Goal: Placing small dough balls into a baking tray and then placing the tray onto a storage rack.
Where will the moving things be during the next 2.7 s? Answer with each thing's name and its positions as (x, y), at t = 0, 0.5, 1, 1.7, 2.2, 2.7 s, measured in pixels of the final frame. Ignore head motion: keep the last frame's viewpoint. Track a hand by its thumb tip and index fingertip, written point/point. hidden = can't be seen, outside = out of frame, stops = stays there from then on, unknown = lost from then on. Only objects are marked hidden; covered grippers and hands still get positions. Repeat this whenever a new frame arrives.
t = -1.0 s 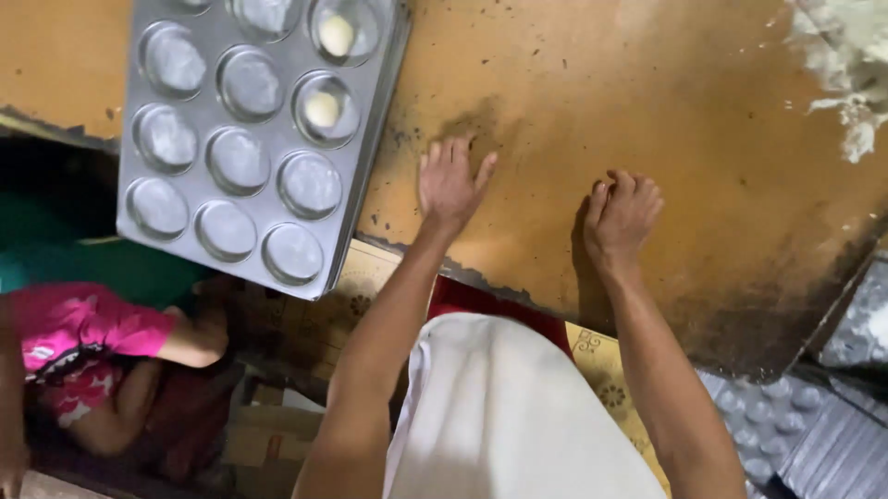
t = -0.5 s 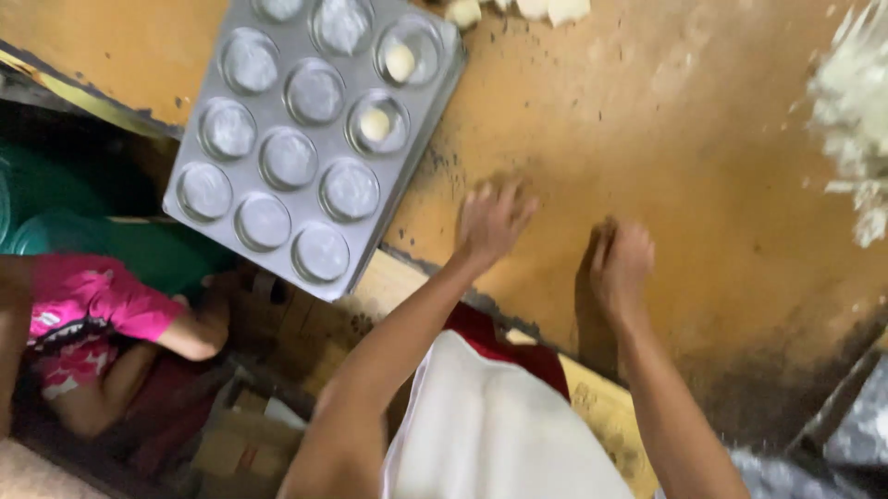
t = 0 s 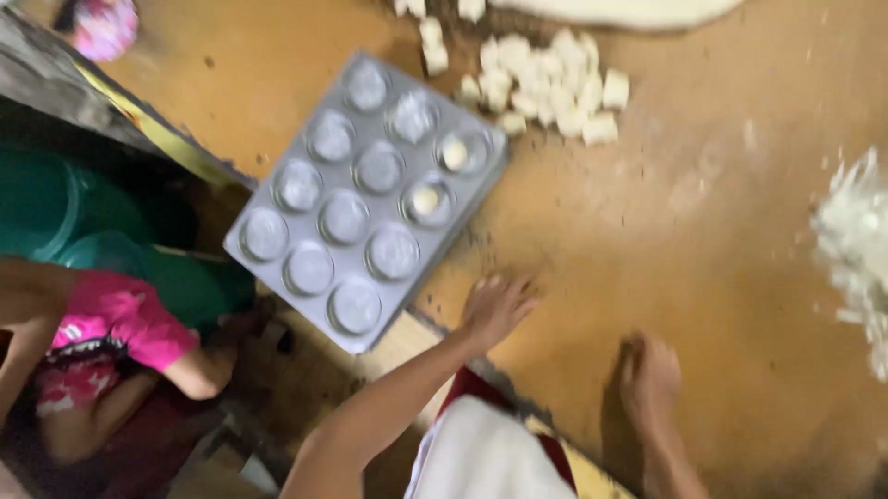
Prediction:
left hand: (533, 288)/(531, 271) (531, 289)/(533, 272) (546, 265)/(544, 257) (575, 255)/(575, 235) (554, 259)/(564, 249) (375, 151)/(356, 128)
right hand: (638, 341)/(632, 342) (652, 346)/(650, 342) (661, 313)/(662, 314) (659, 284)/(659, 288) (645, 274)/(646, 268) (444, 150)/(447, 131)

